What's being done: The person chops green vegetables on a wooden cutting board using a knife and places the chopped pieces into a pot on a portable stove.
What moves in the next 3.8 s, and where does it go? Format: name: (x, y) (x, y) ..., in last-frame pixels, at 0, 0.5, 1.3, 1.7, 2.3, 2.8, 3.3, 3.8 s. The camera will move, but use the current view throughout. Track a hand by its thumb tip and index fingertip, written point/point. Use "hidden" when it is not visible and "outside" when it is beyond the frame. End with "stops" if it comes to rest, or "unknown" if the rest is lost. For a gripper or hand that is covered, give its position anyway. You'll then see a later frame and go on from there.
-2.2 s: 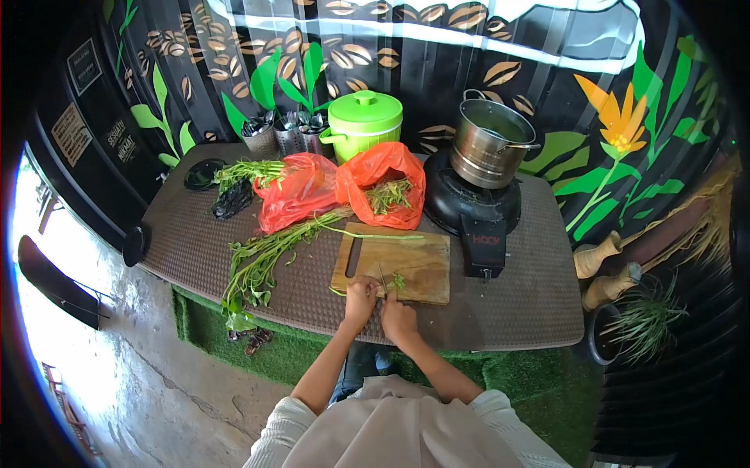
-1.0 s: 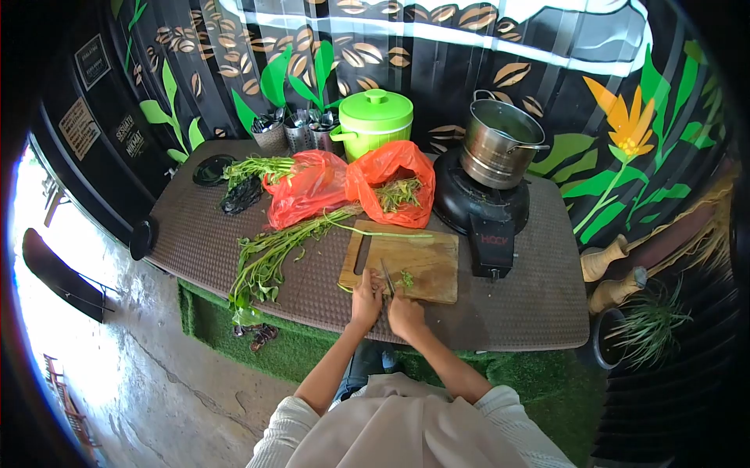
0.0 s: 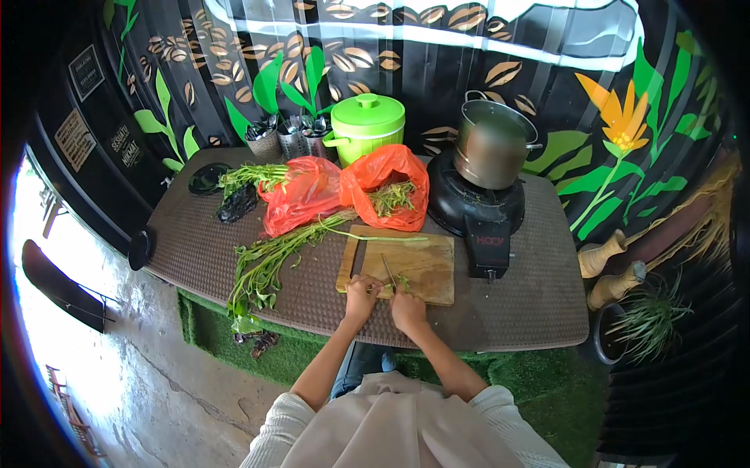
right hand: (391, 296)/(401, 294) (390, 302)/(399, 299) (387, 298)/(396, 295) (387, 306)/(394, 302) (384, 305)/(393, 303) (381, 299)/(391, 295) (380, 298)/(389, 296) (376, 302)/(386, 300)

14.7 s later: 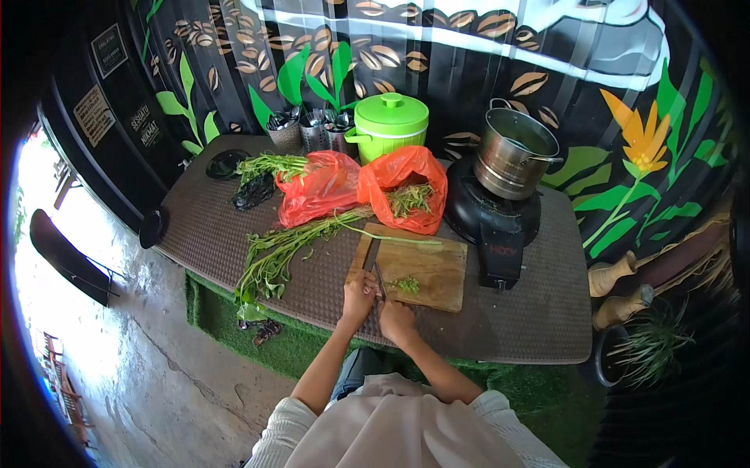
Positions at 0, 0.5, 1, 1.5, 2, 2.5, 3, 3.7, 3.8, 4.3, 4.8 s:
small black-handled knife: (381, 284) (404, 281) (428, 281) (426, 280) (410, 285) (410, 285) (408, 287) (407, 283) (406, 278) stops
long green vegetable stem: (386, 238) (386, 238) (384, 237) (375, 247) (347, 276) (351, 277) (353, 277) (347, 280) stops
left hand: (374, 287)/(373, 281) (385, 281)/(383, 276) (417, 250)/(422, 247) (405, 242)/(409, 238) (380, 282)/(380, 277) (400, 288)/(399, 284) (400, 285)/(399, 281) (400, 288)/(400, 284) stops
right hand: (380, 304)/(391, 299) (403, 299)/(412, 298) (424, 292)/(434, 292) (422, 296)/(432, 295) (408, 301)/(419, 300) (409, 304)/(419, 302) (405, 310)/(415, 307) (404, 303)/(414, 299) (407, 298)/(416, 291) (403, 303)/(414, 298) (404, 294)/(415, 291)

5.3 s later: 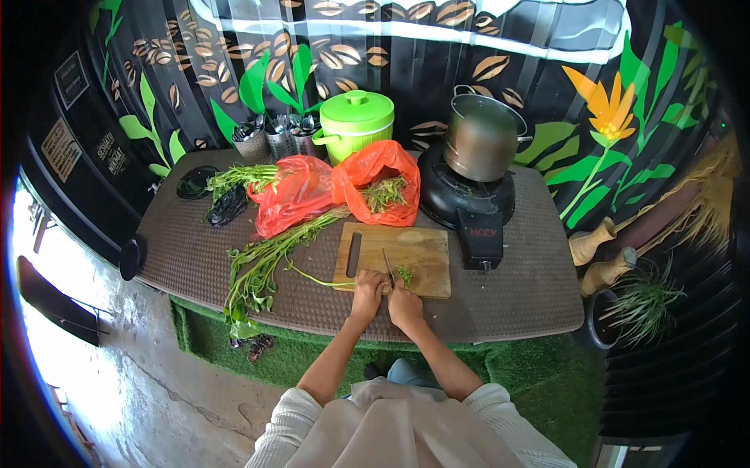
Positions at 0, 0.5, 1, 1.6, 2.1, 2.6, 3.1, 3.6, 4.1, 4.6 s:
small black-handled knife: (390, 271) (392, 278) (389, 275) (390, 276) (398, 280) (400, 281) (409, 274) (391, 283) stops
left hand: (386, 283)/(385, 280) (384, 280)/(383, 280) (381, 289)/(380, 288) (380, 276)/(375, 274) (393, 272)/(392, 265) (392, 270)/(392, 262) (382, 273)/(382, 268) (383, 284)/(381, 280) stops
right hand: (393, 294)/(401, 286) (392, 298)/(400, 293) (390, 296)/(400, 283) (405, 298)/(410, 280) (406, 296)/(406, 280) (407, 295)/(411, 279) (412, 294)/(417, 284) (395, 300)/(403, 295) (388, 304)/(398, 299) (388, 302)/(399, 295)

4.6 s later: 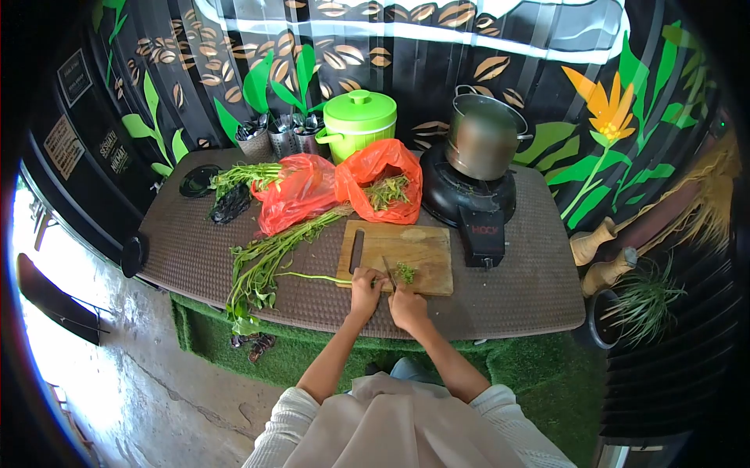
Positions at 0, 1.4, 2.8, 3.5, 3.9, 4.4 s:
small black-handled knife: (389, 276) (384, 267) (382, 275) (378, 266) (376, 265) (376, 273)
right hand: (390, 298)/(401, 291) (386, 286)/(396, 282) (379, 297)/(391, 290) (380, 285)/(389, 279) (376, 285)/(387, 280) (376, 291)/(387, 289)

